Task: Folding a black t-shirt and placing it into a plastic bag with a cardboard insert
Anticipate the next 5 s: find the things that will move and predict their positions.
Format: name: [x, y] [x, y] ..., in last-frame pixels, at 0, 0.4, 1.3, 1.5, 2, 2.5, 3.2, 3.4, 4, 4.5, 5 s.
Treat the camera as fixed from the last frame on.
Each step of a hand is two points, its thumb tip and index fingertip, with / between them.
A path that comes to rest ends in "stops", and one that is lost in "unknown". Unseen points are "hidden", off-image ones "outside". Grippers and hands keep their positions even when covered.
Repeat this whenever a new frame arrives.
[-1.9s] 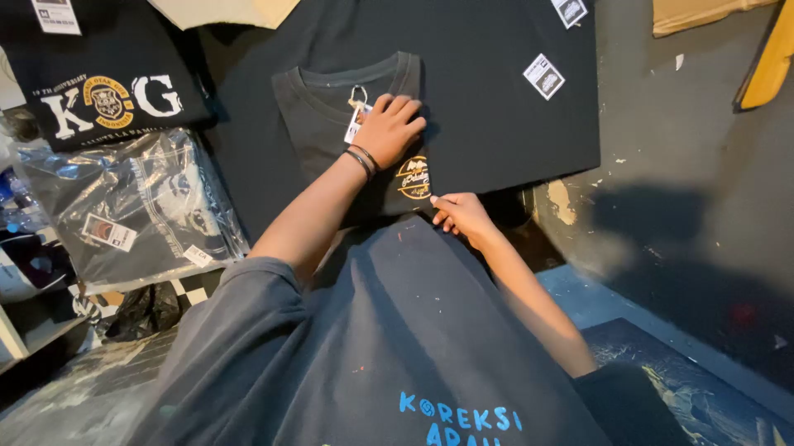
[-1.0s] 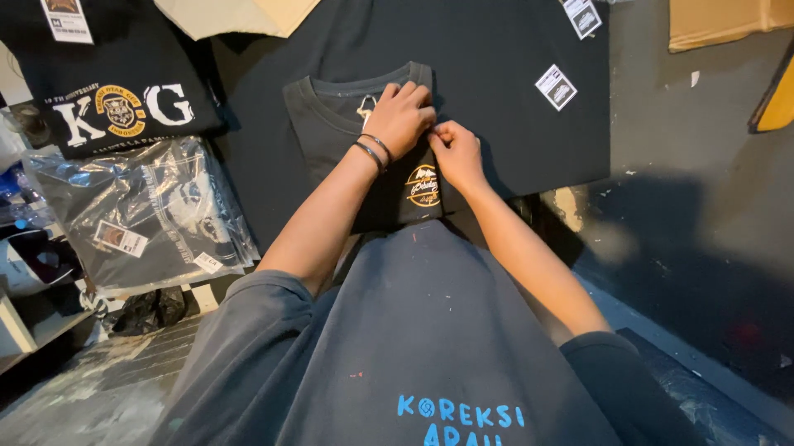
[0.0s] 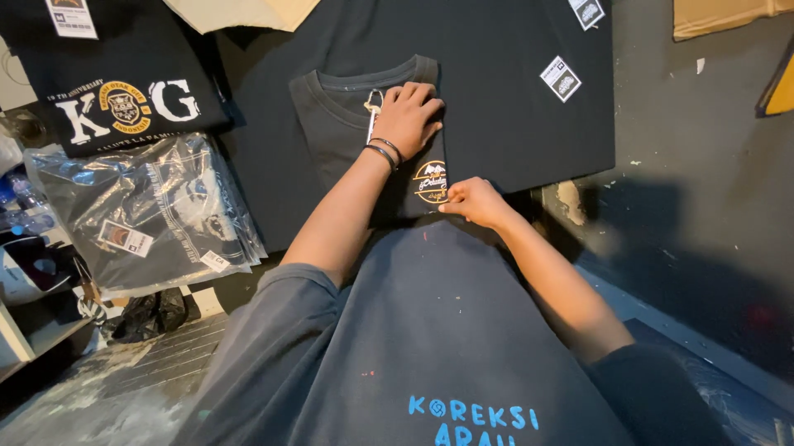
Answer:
left hand: [439, 127]/[439, 106] [399, 149]/[395, 122] [327, 227]/[325, 232] [329, 229]/[326, 235] [332, 152]/[300, 127] [344, 111]/[315, 79] [348, 113]/[319, 79] [345, 109]/[317, 77] [381, 145]/[357, 111] [378, 142]/[355, 112] [355, 132]/[352, 111]
right hand: [443, 209]/[449, 204] [443, 200]/[457, 199] [303, 147]/[301, 141] [305, 150]/[297, 137] [382, 127]/[393, 84] [403, 110]/[412, 70] [403, 133]/[411, 94] [406, 125]/[420, 86] [419, 180]/[425, 141] [422, 202]/[414, 174] [433, 132]/[442, 130]

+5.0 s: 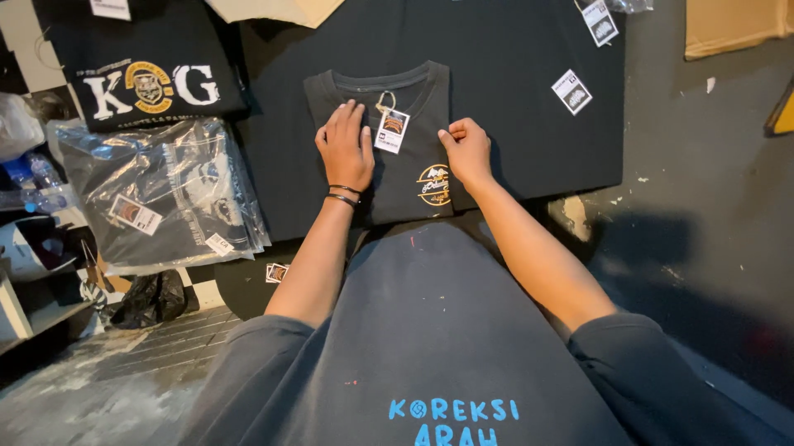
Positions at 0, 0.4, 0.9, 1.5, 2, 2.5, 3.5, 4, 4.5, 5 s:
left hand: [364, 127]/[363, 106] [447, 143]/[451, 138] [454, 136]/[452, 131] [451, 136]/[459, 105] [358, 98]/[325, 67] [355, 106]/[312, 71] [327, 117]/[299, 99] [339, 195]/[334, 194] [347, 213]/[342, 211] [344, 226]/[341, 222]
right hand: [441, 134]/[449, 133] [448, 195]/[451, 188] [459, 209]/[458, 216] [457, 208]/[470, 221] [448, 129]/[448, 117] [436, 87]/[444, 72] [441, 107]/[454, 92] [445, 173]/[453, 163] [448, 211]/[453, 204] [452, 215]/[455, 208]

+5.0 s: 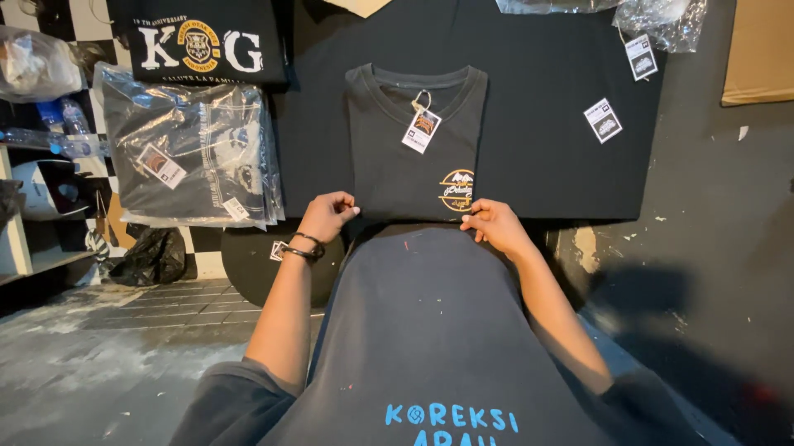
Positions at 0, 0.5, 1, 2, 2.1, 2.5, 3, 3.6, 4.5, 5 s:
black t-shirt with gold round logo: [414, 146] [414, 146] [413, 148] [408, 148] [410, 147] [415, 145] [413, 147] [412, 146] outside outside
left hand: [357, 214]/[355, 210] [355, 218]/[354, 214] [355, 216]/[353, 212] [357, 78]/[350, 72] [358, 77]/[343, 63] [377, 99]/[361, 64] [379, 134]/[351, 120] [371, 137]/[362, 142] [138, 10]/[109, 10] [146, 48]/[106, 16]
right hand: [465, 220]/[468, 213] [466, 224]/[465, 220] [463, 219]/[464, 213] [468, 104]/[482, 77] [469, 105]/[492, 70] [454, 115]/[483, 73] [455, 137]/[473, 130] [455, 131]/[464, 132] [231, 14]/outside [260, 62]/[264, 60]

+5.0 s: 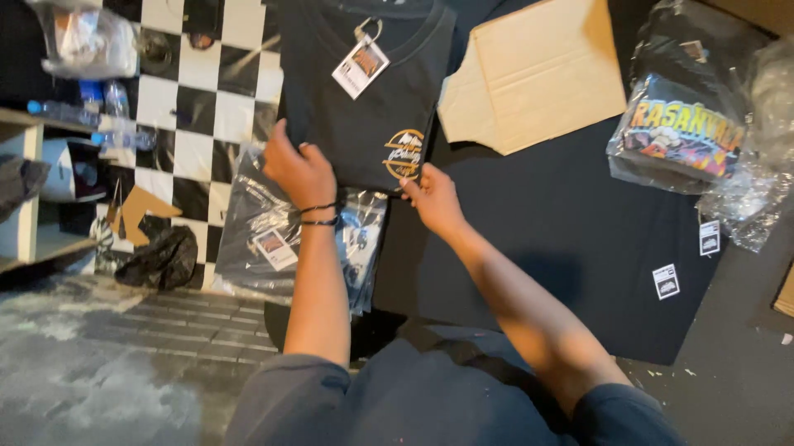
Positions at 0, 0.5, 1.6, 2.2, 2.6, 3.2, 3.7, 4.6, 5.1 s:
black t-shirt with colorful Rasanyala print: [685, 109] [685, 109] [687, 127] [628, 199] [557, 252] [531, 249] [516, 247] [587, 254] [621, 278]
clear plastic bag: [685, 104] [685, 104] [656, 117] [608, 182] [547, 241] [520, 237] [508, 234] [452, 232] [514, 275]
left hand: [303, 149]/[282, 120] [398, 156]/[365, 129] [579, 270]/[584, 242] [562, 271]/[559, 247] [493, 255]/[491, 248] [480, 255]/[481, 241] [468, 256]/[467, 246] [417, 248]/[409, 248] [544, 312]/[534, 315]
right hand: [402, 181]/[404, 177] [469, 252]/[474, 233] [698, 179]/[683, 189] [634, 261]/[626, 267] [590, 342]/[576, 322] [593, 312]/[590, 306] [595, 284]/[593, 276] [641, 284]/[660, 285] [637, 296]/[706, 293]

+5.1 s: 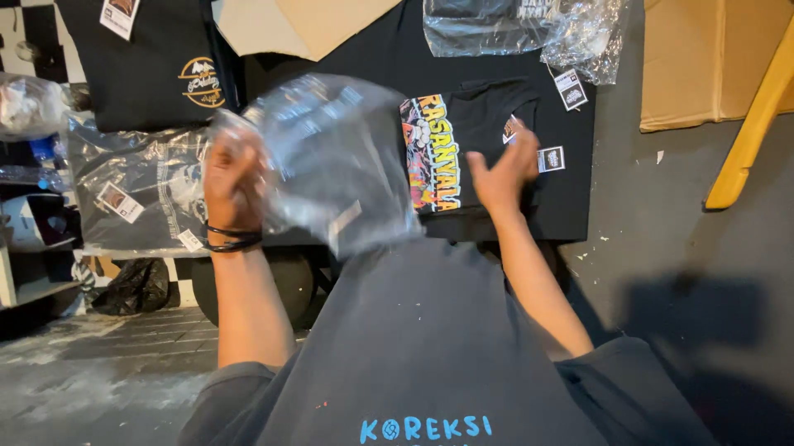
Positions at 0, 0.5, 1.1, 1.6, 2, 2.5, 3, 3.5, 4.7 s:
clear plastic bag: [325, 161] [448, 152] outside outside outside outside outside outside [567, 40]
left hand: [255, 145]/[244, 150] [363, 122]/[353, 113] [453, 118]/[442, 89] [450, 124]/[441, 95] [450, 122]/[443, 92] [451, 121]/[444, 92] [451, 123]/[443, 94] [454, 121]/[445, 93] [426, 151]/[393, 126]
right hand: [470, 154]/[517, 122] [484, 152]/[494, 132] outside outside [548, 19]/outside [585, 6]/outside [588, 4]/[599, 4] [628, 15]/[612, 32] [499, 165]/[519, 159]

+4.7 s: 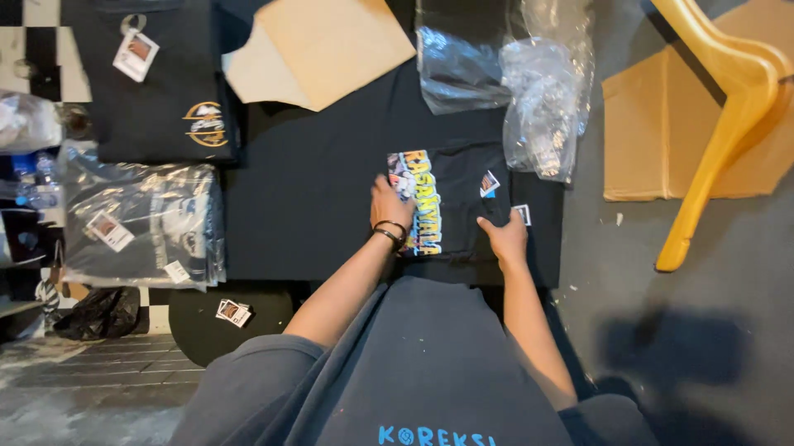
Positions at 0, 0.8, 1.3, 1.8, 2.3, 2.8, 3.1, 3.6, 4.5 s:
black t-shirt with colorful Rasanyala print: [452, 203] [420, 219] [412, 204] stops
left hand: [412, 202]/[383, 177] [377, 218]/[368, 210] [372, 227]/[360, 215] [370, 232]/[360, 224] [361, 229]/[347, 227] [363, 235]/[352, 236] [383, 234]/[376, 192] stops
right hand: [479, 219]/[497, 215] [446, 242]/[456, 235] [470, 212]/[490, 196] [462, 211]/[468, 205] [470, 214]/[505, 202] [562, 211]/[570, 204] [413, 224]/[393, 217] [441, 215]/[427, 206] [521, 178]/[529, 166]

